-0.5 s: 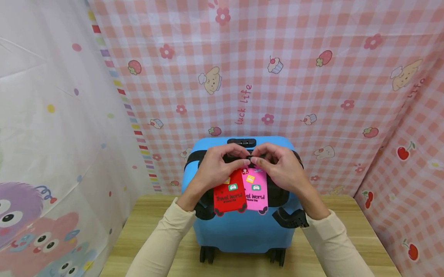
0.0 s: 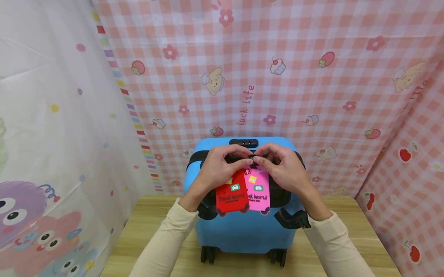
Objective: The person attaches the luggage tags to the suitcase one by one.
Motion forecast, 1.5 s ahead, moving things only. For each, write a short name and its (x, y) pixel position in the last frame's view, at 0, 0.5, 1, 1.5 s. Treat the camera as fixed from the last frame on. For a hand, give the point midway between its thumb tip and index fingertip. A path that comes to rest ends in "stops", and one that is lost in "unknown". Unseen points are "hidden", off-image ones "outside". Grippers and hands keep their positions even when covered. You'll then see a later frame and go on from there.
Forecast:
left hand: (250, 158) (250, 161) (247, 158) (229, 155)
right hand: (252, 158) (252, 157) (253, 157) (262, 155)

